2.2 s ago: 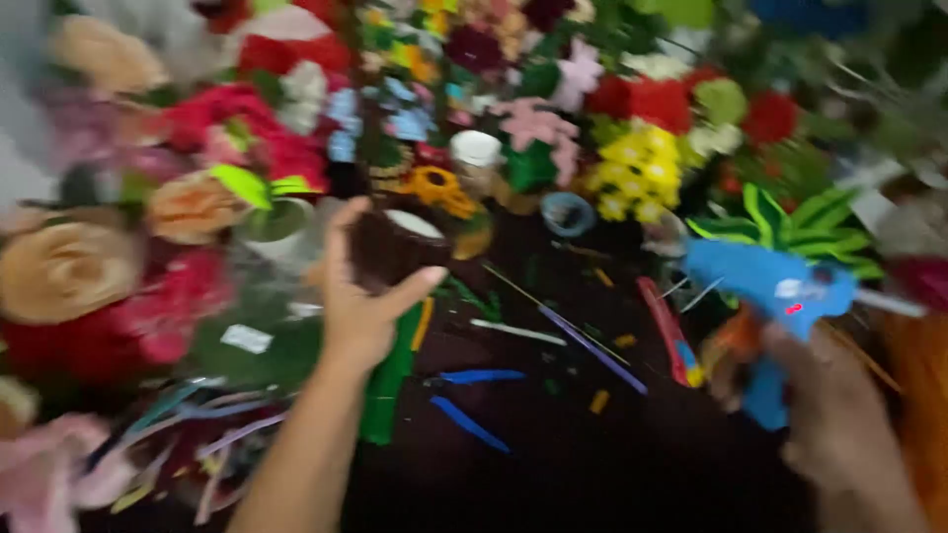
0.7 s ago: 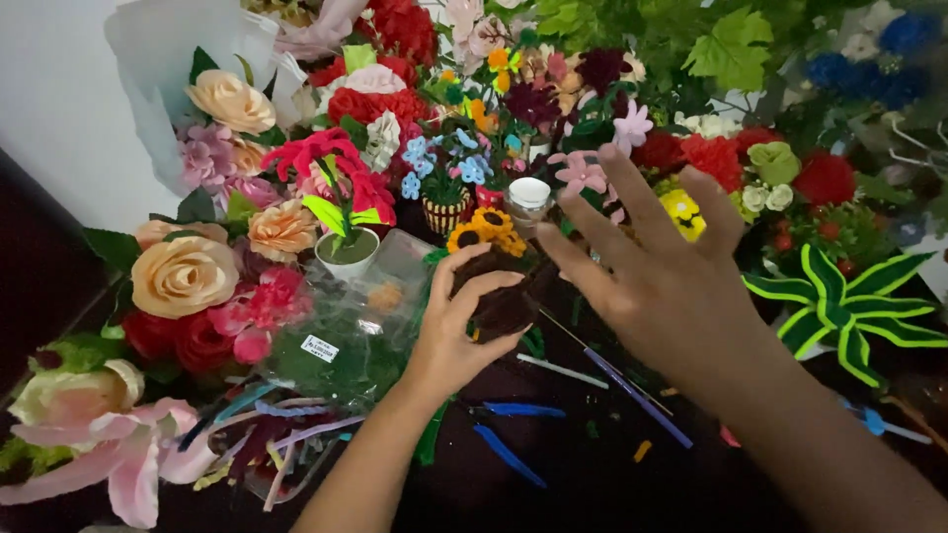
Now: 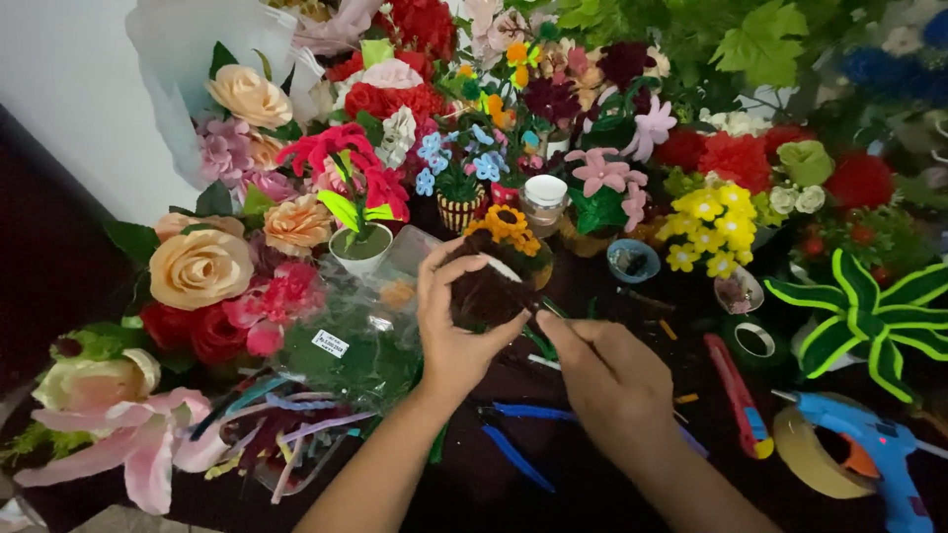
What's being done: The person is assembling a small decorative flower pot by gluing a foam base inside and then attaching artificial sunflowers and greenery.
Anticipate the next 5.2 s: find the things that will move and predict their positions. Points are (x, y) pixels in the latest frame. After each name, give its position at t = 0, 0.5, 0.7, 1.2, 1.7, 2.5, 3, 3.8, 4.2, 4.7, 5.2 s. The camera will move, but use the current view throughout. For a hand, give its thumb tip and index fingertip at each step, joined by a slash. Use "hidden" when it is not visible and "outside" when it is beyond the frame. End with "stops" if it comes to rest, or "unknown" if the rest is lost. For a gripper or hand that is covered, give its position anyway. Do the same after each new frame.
brown pipe-cleaner pot with white foam: (489, 293) (486, 289) (489, 289) (495, 290) (495, 293) (492, 287) (499, 293) (517, 305) (509, 295) (504, 289) (501, 292)
left hand: (521, 305)/(485, 261) (518, 306)/(472, 257) (520, 311)/(475, 258) (519, 314)/(480, 258) (519, 320)/(489, 257) (520, 320)/(464, 244) (526, 324)/(494, 264) (544, 332)/(532, 272) (534, 315)/(517, 257) (532, 303)/(503, 244) (539, 316)/(505, 252)
right hand: (549, 340)/(546, 313) (560, 341)/(544, 320) (561, 336)/(544, 314) (558, 327)/(542, 312) (562, 333)/(539, 316) (577, 329)/(537, 316) (576, 328)/(539, 315) (554, 300)/(535, 281) (641, 346)/(634, 271) unknown

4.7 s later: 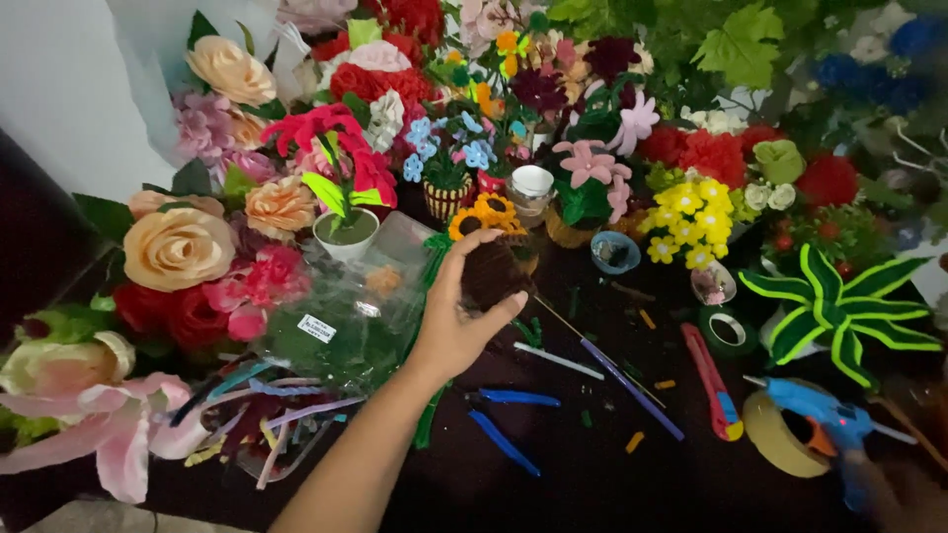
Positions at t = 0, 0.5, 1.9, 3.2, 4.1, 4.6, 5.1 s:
brown pipe-cleaner pot with white foam: (493, 275) (490, 279) (460, 275) (476, 282) stops
blue hot glue gun: (829, 415) (839, 427) (595, 302) (580, 306) stops
left hand: (521, 290)/(493, 232) (528, 302)/(494, 239) (487, 276)/(468, 247) (512, 294)/(484, 252) stops

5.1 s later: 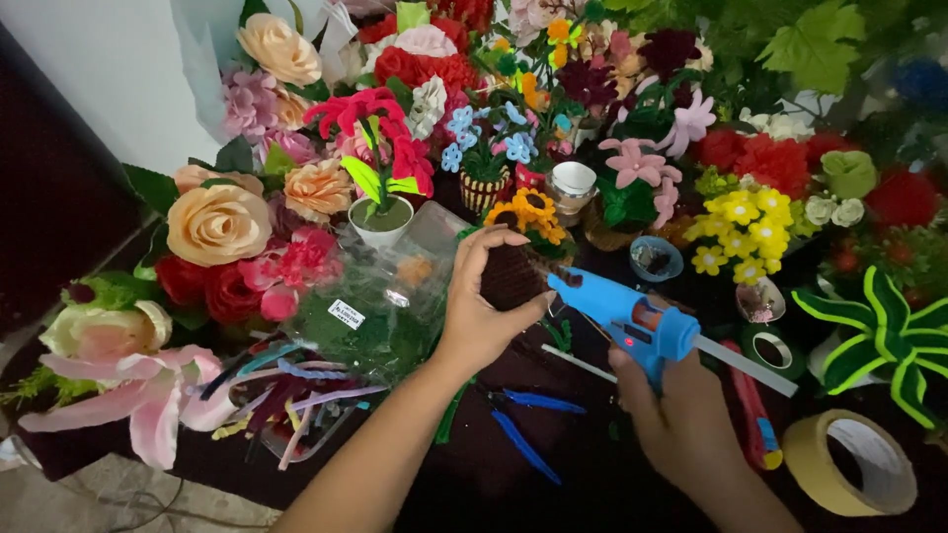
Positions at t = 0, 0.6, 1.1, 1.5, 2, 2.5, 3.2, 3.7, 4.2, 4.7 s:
brown pipe-cleaner pot with white foam: (512, 275) (507, 270) (511, 272) (515, 275) (534, 287) (518, 272) (509, 275) (515, 280) (530, 283) (532, 290)
blue hot glue gun: (634, 318) (639, 322) (768, 344) outside (891, 466) stops
left hand: (546, 291)/(521, 246) (542, 285)/(517, 240) (549, 288)/(520, 240) (553, 291)/(524, 245) (567, 296)/(544, 255) (547, 288)/(546, 259) (549, 284)/(518, 243) (552, 295)/(523, 242) (569, 313)/(532, 237) (561, 305)/(547, 251)
right hand: (617, 362)/(633, 349) (624, 366)/(632, 344) (803, 378)/(745, 403) outside (930, 471)/(938, 487) (576, 316)/(568, 288) (574, 306)/(554, 285) (590, 309)/(568, 284) (586, 301)/(564, 276) (575, 300)/(571, 276)

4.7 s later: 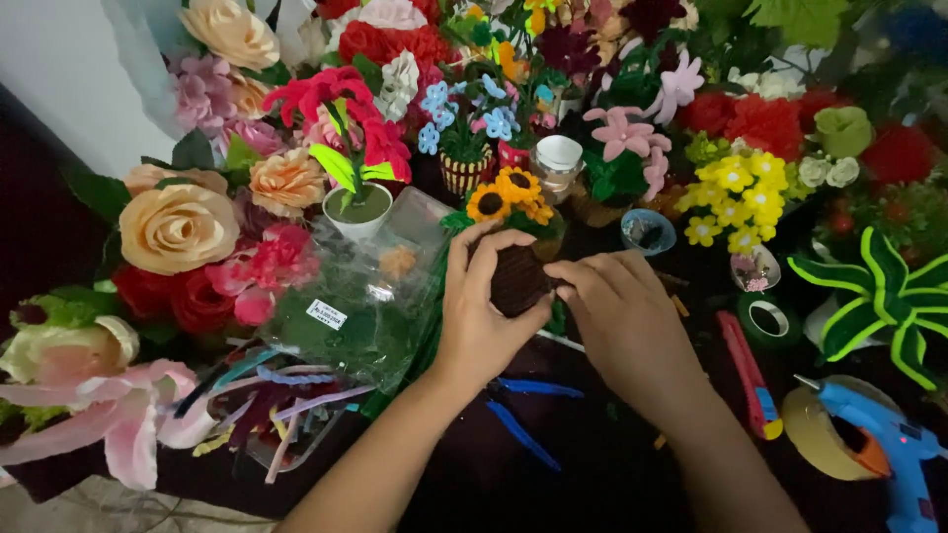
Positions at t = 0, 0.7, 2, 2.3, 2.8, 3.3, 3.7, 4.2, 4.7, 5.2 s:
brown pipe-cleaner pot with white foam: (517, 278) (529, 286) (544, 299) (549, 303) (552, 299) (552, 308) (525, 286) (510, 278) stops
blue-handled wire cutters: (518, 409) (518, 409) (518, 409) (518, 409) (518, 409) (518, 409) (518, 409) (516, 408) (632, 349) (601, 294)
left hand: (549, 293)/(530, 236) (555, 317)/(535, 249) (576, 320)/(569, 272) (581, 325)/(572, 277) (582, 327)/(570, 274) (580, 332)/(572, 283) (560, 306)/(545, 261) (549, 290)/(533, 248) (545, 290)/(530, 247) (548, 302)/(541, 254)
right hand: (563, 286)/(556, 262) (576, 282)/(559, 266) (587, 272)/(583, 243) (586, 262)/(597, 228) (577, 277)/(570, 249) (573, 279)/(582, 241) (572, 337)/(588, 313) (528, 457)/(526, 374) (626, 377)/(622, 304) (612, 312)/(605, 238)

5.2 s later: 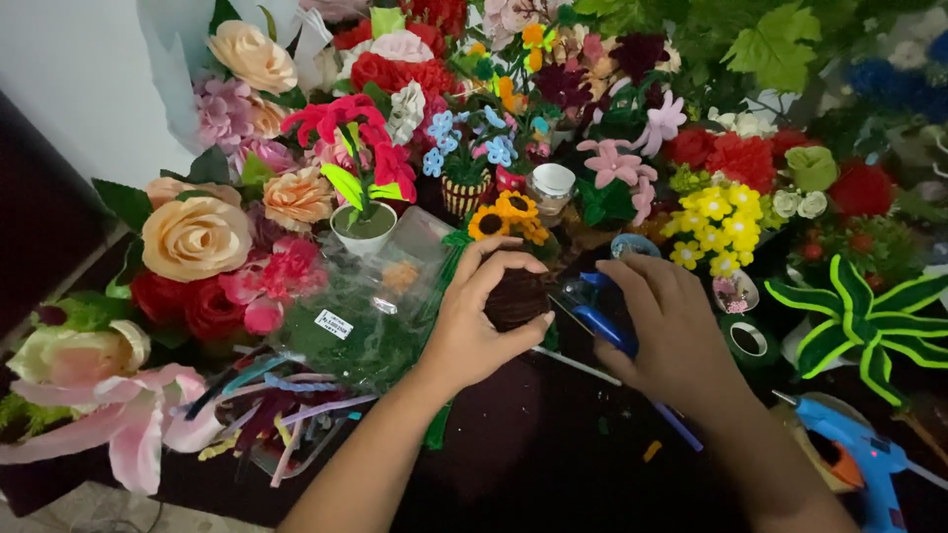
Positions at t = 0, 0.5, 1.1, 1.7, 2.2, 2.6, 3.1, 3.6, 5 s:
brown pipe-cleaner pot with white foam: (514, 295) (523, 304) (520, 315) (517, 308) (495, 286) (515, 295) (526, 300) (529, 297) (551, 308)
blue-handled wire cutters: (595, 308) (594, 308) (597, 321) (596, 332) (513, 431) (533, 432) stops
left hand: (547, 314)/(542, 269) (549, 330)/(549, 281) (540, 345)/(548, 299) (540, 335)/(544, 287) (535, 299)/(520, 263) (547, 313)/(546, 283) (553, 321)/(563, 291) (558, 321)/(536, 237) (547, 300)/(557, 260)
right hand: (605, 327)/(599, 257) (597, 327)/(593, 262) (584, 344)/(592, 292) (576, 354)/(590, 293) (509, 467)/(521, 400) (576, 313)/(563, 307) (559, 304)/(553, 314) (560, 304)/(556, 306) (572, 294)/(571, 272)

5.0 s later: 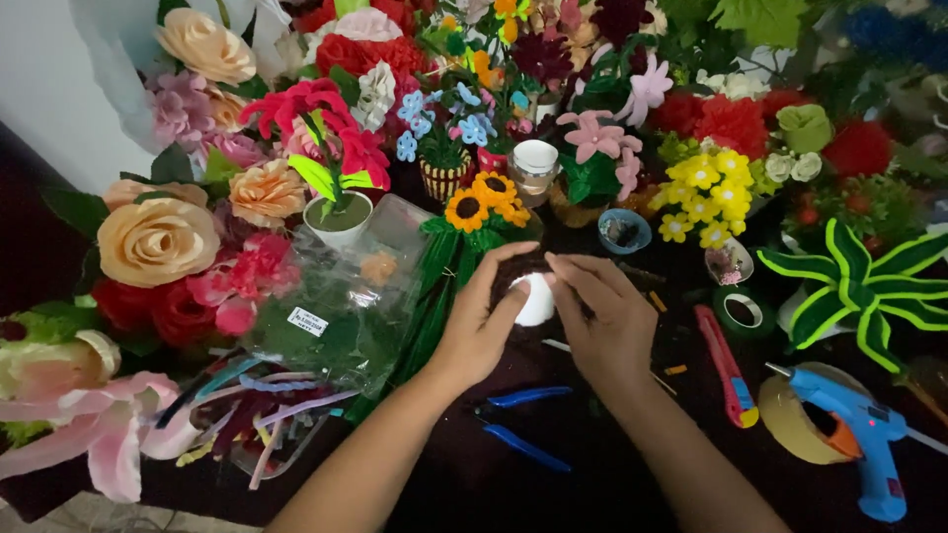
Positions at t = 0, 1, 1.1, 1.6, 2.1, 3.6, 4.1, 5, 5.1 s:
brown pipe-cleaner pot with white foam: (529, 293) (533, 322) (535, 322) (531, 303) (381, 216) (583, 320) (552, 304) (545, 294) (545, 294)
sunflower bunch with green leaves: (484, 203) (484, 203) (484, 203) (484, 203) (484, 203) (697, 190) (687, 222) (578, 245) (564, 250)
left hand: (524, 285)/(533, 242) (530, 306)/(550, 282) (529, 307)/(549, 284) (524, 291)/(539, 261) (334, 212)/(352, 185) (559, 291)/(574, 285) (575, 338)/(520, 261) (543, 314)/(489, 245) (516, 295)/(479, 242)
right hand: (550, 277)/(548, 254) (541, 289)/(524, 280) (539, 292)/(525, 278) (553, 282)/(553, 267) (558, 267)/(562, 247) (667, 212)/(748, 172) (654, 248)/(720, 206) (589, 261)/(601, 223) (576, 263)/(581, 228)

